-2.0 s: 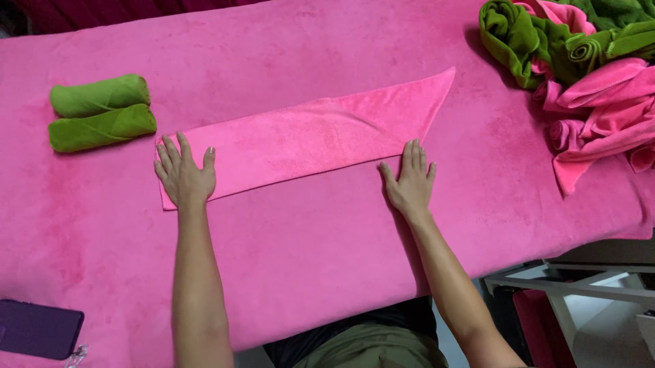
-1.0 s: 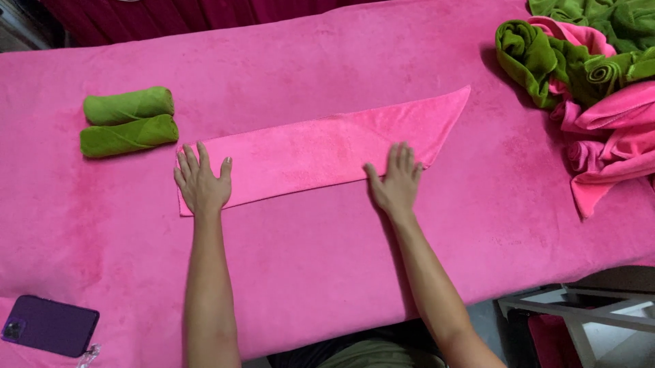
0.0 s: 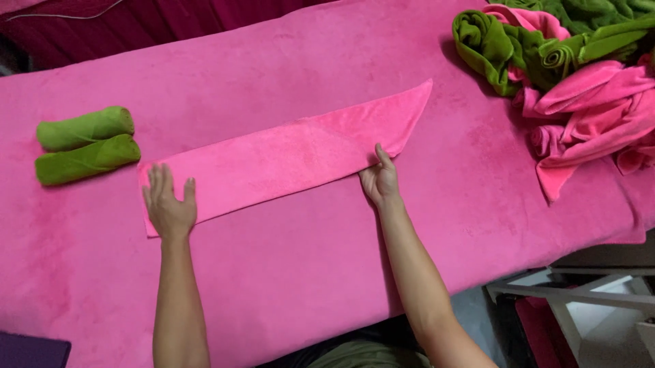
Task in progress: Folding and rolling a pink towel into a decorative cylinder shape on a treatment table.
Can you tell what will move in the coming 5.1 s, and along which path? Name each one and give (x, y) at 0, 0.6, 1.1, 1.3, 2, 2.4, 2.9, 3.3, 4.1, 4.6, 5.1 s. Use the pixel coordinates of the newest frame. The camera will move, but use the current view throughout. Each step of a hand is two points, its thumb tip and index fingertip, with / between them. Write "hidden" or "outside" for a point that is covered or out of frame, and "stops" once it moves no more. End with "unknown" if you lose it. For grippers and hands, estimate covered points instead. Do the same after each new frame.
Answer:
pink towel with a pointed end: (287, 158) (291, 153) (364, 159) (329, 149) (272, 184) (269, 182) (281, 188) (292, 199) (276, 172) (270, 174) (270, 175)
left hand: (197, 184)/(169, 167) (201, 220)/(203, 192) (299, 256)/(308, 244) (301, 250)/(307, 238) (277, 293)/(271, 298) (282, 292)/(274, 278) (290, 318)/(279, 314) (304, 334)/(297, 338) (271, 259)/(249, 245) (274, 266)/(247, 254) (273, 272)/(247, 255)
right hand: (376, 144)/(368, 137) (392, 123)/(382, 115) (417, 4)/(422, 9) (311, 33)/(325, 12) (279, 117)/(290, 103) (318, 241)/(331, 232) (345, 288)/(363, 286) (367, 299)/(389, 299) (343, 236)/(350, 218) (346, 234)/(353, 214) (294, 252)/(287, 237)

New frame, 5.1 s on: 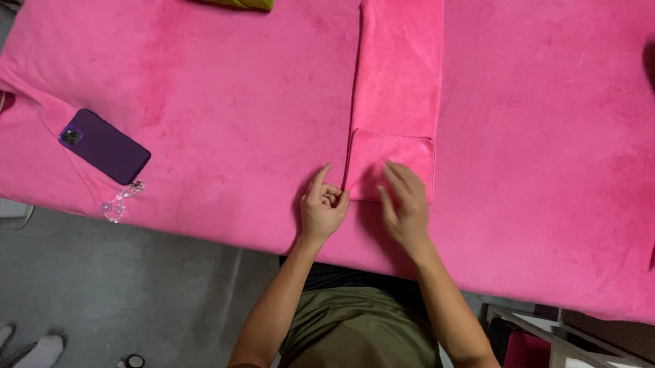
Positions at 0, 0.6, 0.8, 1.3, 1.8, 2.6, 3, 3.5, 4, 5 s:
left hand: (345, 193)/(330, 165) (343, 179)/(342, 163) (360, 165)/(369, 152) (384, 179)/(372, 145) (375, 194)/(368, 155) (367, 219)/(374, 206) (359, 204)/(369, 203) (365, 188)/(368, 185) (361, 194)/(367, 190) (363, 176)/(367, 168)
right hand: (382, 186)/(385, 168) (349, 170)/(352, 142) (367, 169)/(369, 142) (386, 166)/(410, 140) (359, 171)/(352, 145) (379, 184)/(377, 166) (401, 209)/(400, 205) (404, 190)/(404, 185) (413, 199)/(415, 194) (416, 176)/(413, 173)

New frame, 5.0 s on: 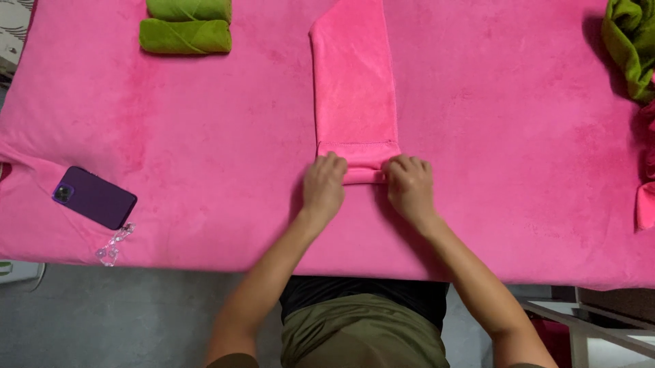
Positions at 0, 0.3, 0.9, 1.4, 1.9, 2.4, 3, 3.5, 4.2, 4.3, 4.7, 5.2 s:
pink towel with a pointed end: (354, 97) (355, 98) (357, 97) (356, 112) (353, 113) (352, 110) (355, 110) (354, 109) (354, 119) (355, 119) (355, 114) (357, 113)
left hand: (340, 183)/(341, 175) (345, 201)/(353, 183) (350, 177)/(353, 169) (347, 187)/(350, 182) (352, 205)/(363, 191) (352, 201)/(363, 190) (356, 182)/(364, 172) (345, 183)/(359, 170) (352, 191)/(360, 182) (352, 187)/(361, 178) (357, 186)/(363, 169) (360, 179)/(365, 164)
right hand: (389, 175)/(385, 173) (384, 186)/(378, 178) (382, 174)/(381, 167) (380, 183)/(380, 181) (347, 172)/(349, 162) (326, 165)/(326, 157) (380, 192)/(376, 186) (381, 173)/(375, 166) (382, 181)/(377, 176) (383, 176)/(380, 172) (381, 158)/(385, 153) (381, 187)/(387, 155)

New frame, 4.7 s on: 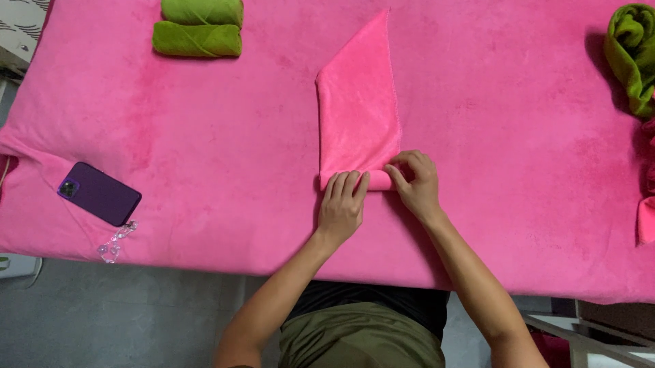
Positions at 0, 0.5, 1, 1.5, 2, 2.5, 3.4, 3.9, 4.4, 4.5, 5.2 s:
pink towel with a pointed end: (359, 123) (361, 122) (360, 124) (358, 119) (358, 136) (359, 133) (358, 123) (352, 126) (350, 124) (350, 121) (358, 130)
left hand: (360, 193)/(366, 177) (363, 187)/(368, 172) (366, 182)/(366, 174) (367, 178)/(371, 158) (362, 195)/(369, 181) (362, 185)/(364, 171) (346, 166)/(351, 160) (327, 179)/(308, 151) (324, 177)/(332, 155) (326, 176)/(334, 154) (338, 171)/(344, 146)
right hand: (384, 167)/(389, 162) (383, 195)/(390, 164) (384, 192)/(380, 177) (382, 161)/(375, 155) (382, 181)/(375, 173) (379, 193)/(377, 177) (352, 171)/(333, 145) (333, 173)/(333, 150) (337, 171)/(331, 150) (339, 172)/(332, 147) (380, 172)/(377, 151)

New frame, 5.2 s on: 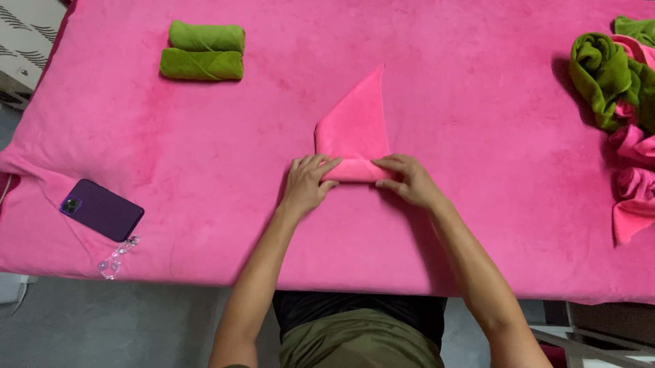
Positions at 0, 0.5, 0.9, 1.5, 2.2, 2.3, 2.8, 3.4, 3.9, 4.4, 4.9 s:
pink towel with a pointed end: (354, 145) (354, 171) (351, 171) (358, 161) (346, 185) (348, 185) (353, 181) (347, 184) (347, 191) (339, 196) (347, 196)
left hand: (336, 184)/(342, 160) (371, 209)/(369, 191) (370, 207)/(366, 202) (369, 177)/(359, 159) (358, 199)/(346, 199) (361, 194)/(349, 198) (366, 190)/(363, 156) (353, 179)/(362, 179) (370, 209)/(369, 209) (325, 201)/(337, 172) (337, 206)/(347, 179)
right hand: (376, 184)/(373, 164) (378, 182)/(364, 175) (328, 176)/(315, 172) (371, 177)/(366, 156) (361, 215)/(360, 204) (374, 195)/(371, 190) (401, 143)/(406, 140) (388, 215)/(406, 177) (355, 213)/(373, 173) (353, 220)/(351, 201) (357, 208)/(356, 192)

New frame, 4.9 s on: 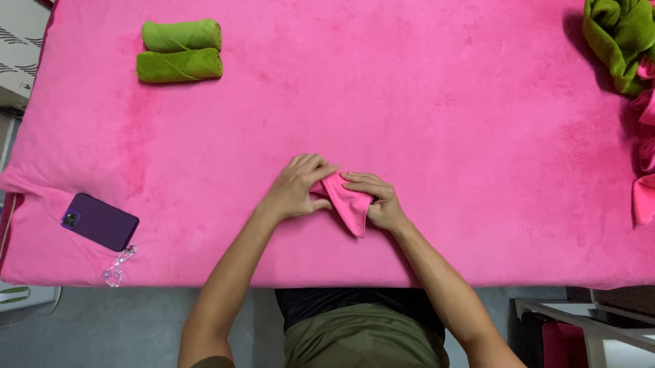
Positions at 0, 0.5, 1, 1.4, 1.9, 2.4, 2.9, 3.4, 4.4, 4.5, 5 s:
pink towel with a pointed end: (334, 190) (344, 164) (354, 139) (362, 130) stops
left hand: (326, 201)/(334, 172) (345, 164)/(346, 157) (376, 163)/(370, 158) (385, 166)/(383, 153) (377, 167)/(376, 164) (375, 168)/(373, 168) (374, 161)/(370, 161) (374, 164)/(368, 164) (378, 164)/(370, 163) (378, 163)/(371, 161) (382, 161)/(373, 158)
right hand: (344, 202)/(342, 186) (362, 169)/(359, 158) (381, 147)/(376, 141) (388, 140)/(391, 135) (384, 149)/(387, 143) (380, 157)/(383, 154) (382, 167)/(379, 164) (386, 157)/(384, 155) (378, 162)/(379, 136) stops

